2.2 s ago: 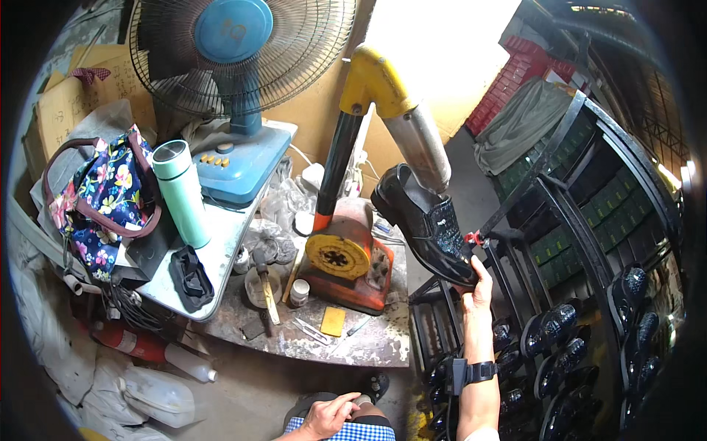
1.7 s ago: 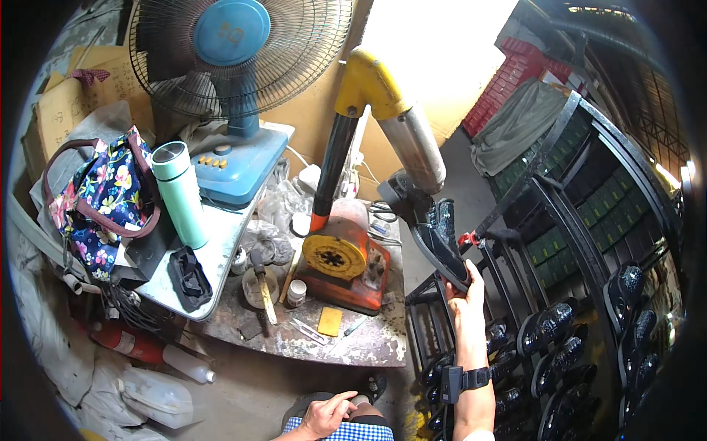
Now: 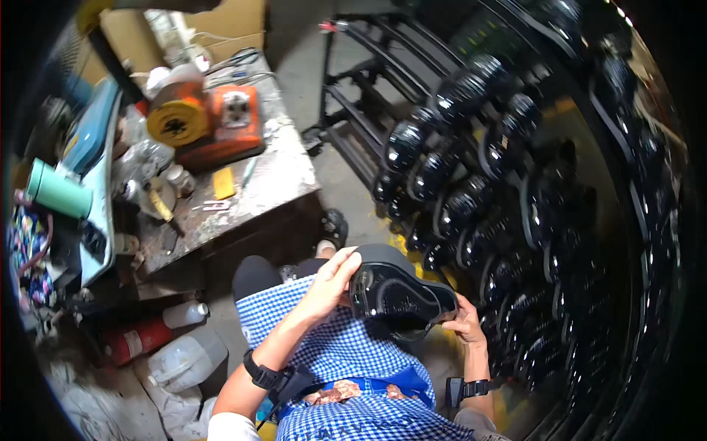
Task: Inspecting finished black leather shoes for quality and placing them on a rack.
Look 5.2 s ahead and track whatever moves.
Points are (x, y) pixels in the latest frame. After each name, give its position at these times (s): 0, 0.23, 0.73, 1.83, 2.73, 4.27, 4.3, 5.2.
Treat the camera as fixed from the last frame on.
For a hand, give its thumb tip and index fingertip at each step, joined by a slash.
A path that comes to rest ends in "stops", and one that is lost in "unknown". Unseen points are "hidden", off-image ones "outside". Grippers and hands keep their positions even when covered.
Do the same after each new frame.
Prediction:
black leather shoe: (400, 298) (492, 308) (491, 296) (469, 269) hidden hidden hidden hidden
black leather shoe: hidden hidden hidden (460, 339) (344, 222) (301, 47) (301, 47) (282, 59)
left hand: (357, 256)/(365, 248) (372, 275)/(369, 248) (368, 281)/(379, 263) (377, 287)/(390, 265) (264, 208)/(269, 190) (273, 257)/(266, 240) (273, 257)/(265, 239) unknown
right hand: (444, 328)/(447, 288) (453, 358)/(453, 338) (455, 312)/(447, 309) (459, 370)/(463, 366) (420, 253)/(405, 229) (338, 101)/(366, 70) (338, 101)/(366, 71) (333, 82)/(324, 83)

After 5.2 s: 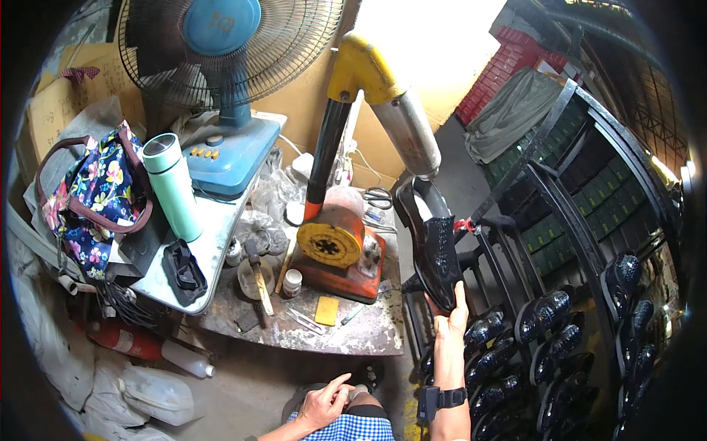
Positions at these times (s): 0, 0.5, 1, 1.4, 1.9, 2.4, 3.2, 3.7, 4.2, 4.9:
black leather shoe: (431, 240) (421, 221) (422, 221) (423, 223) (421, 218) (413, 302) (397, 436) outside outside outside
right hand: (461, 283)/(451, 278) (455, 255)/(445, 251) (454, 255)/(442, 253) (457, 258)/(440, 258) (460, 247)/(445, 249) (457, 341)/(445, 335) (455, 432)/(446, 404) outside outside outside

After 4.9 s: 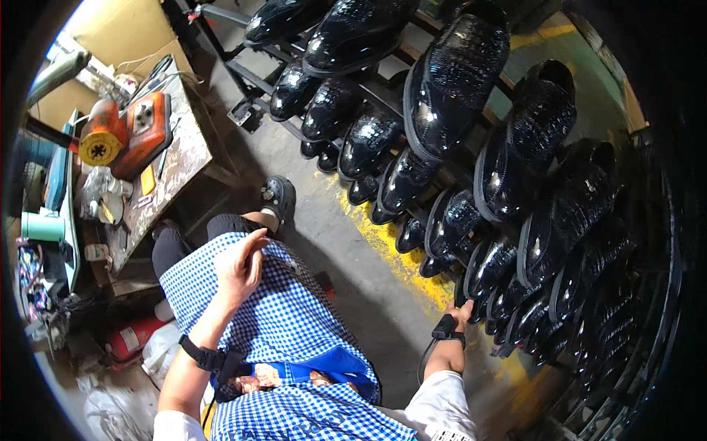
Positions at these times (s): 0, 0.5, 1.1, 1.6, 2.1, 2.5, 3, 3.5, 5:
black leather shoe: (462, 290) (457, 280) (388, 293) (229, 207) (189, 112) (166, 66) (143, 61) (138, 60) (179, 224)
left hand: (256, 250)/(262, 231) (263, 248)/(270, 228) (254, 233)/(256, 209) (156, 195)/(187, 189) (154, 224)/(166, 209) (182, 235)/(179, 220) (176, 236)/(175, 222) (171, 235)/(172, 222) (143, 225)/(174, 204)
right hand: (462, 293)/(470, 295) (467, 285)/(457, 285) (432, 336)/(424, 324) (331, 228)/(323, 208) (238, 101)/(242, 102) (205, 45)/(204, 53) (172, 36)/(173, 45) (167, 36)/(167, 44) (322, 216)/(315, 181)

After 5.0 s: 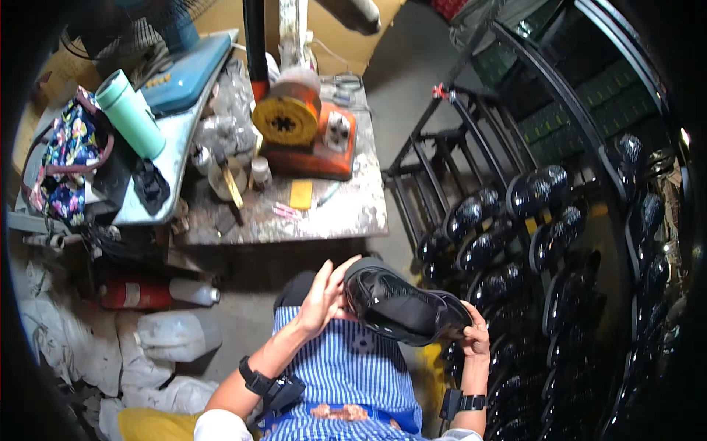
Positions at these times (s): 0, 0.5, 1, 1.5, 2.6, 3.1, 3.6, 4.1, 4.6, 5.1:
black leather shoe: (407, 304) (462, 385) (466, 429) (471, 419) (476, 396) (476, 396) hidden hidden hidden hidden
black leather shoe: hidden hidden hidden hidden (456, 421) (439, 401) (412, 357) (405, 244) (402, 126) (376, 85)
left hand: (329, 264)/(358, 260) (424, 351)/(424, 335) (408, 345)/(410, 342) (408, 333)/(406, 335) (389, 335)/(387, 338) (395, 323)/(396, 327) (367, 319)/(390, 304) (323, 259)/(340, 252) (350, 290)/(351, 280) (344, 289)/(346, 277)
right hand: (464, 331)/(461, 303) (467, 396)/(474, 362) outside/(452, 437) (448, 423)/(444, 420) (453, 432)/(449, 429) (429, 437)/(441, 429) (457, 381)/(455, 353) (468, 284)/(452, 262) (455, 162)/(446, 154) (428, 117)/(418, 112)

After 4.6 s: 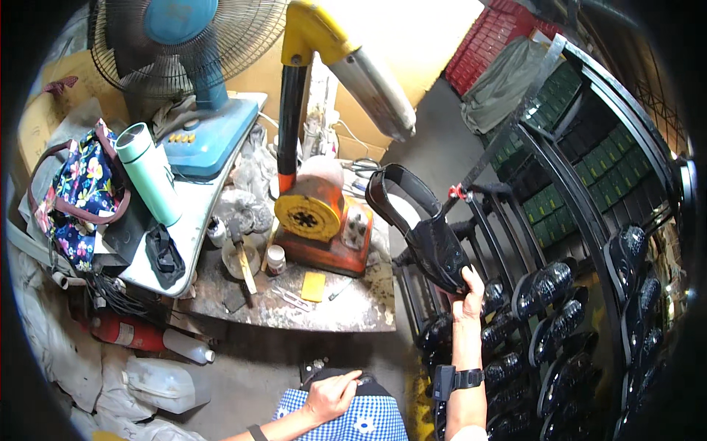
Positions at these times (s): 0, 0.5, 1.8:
black leather shoe: (420, 229) (398, 184) (406, 194)
right hand: (467, 269)/(459, 258) (445, 222)/(436, 215) (443, 230)/(434, 230)

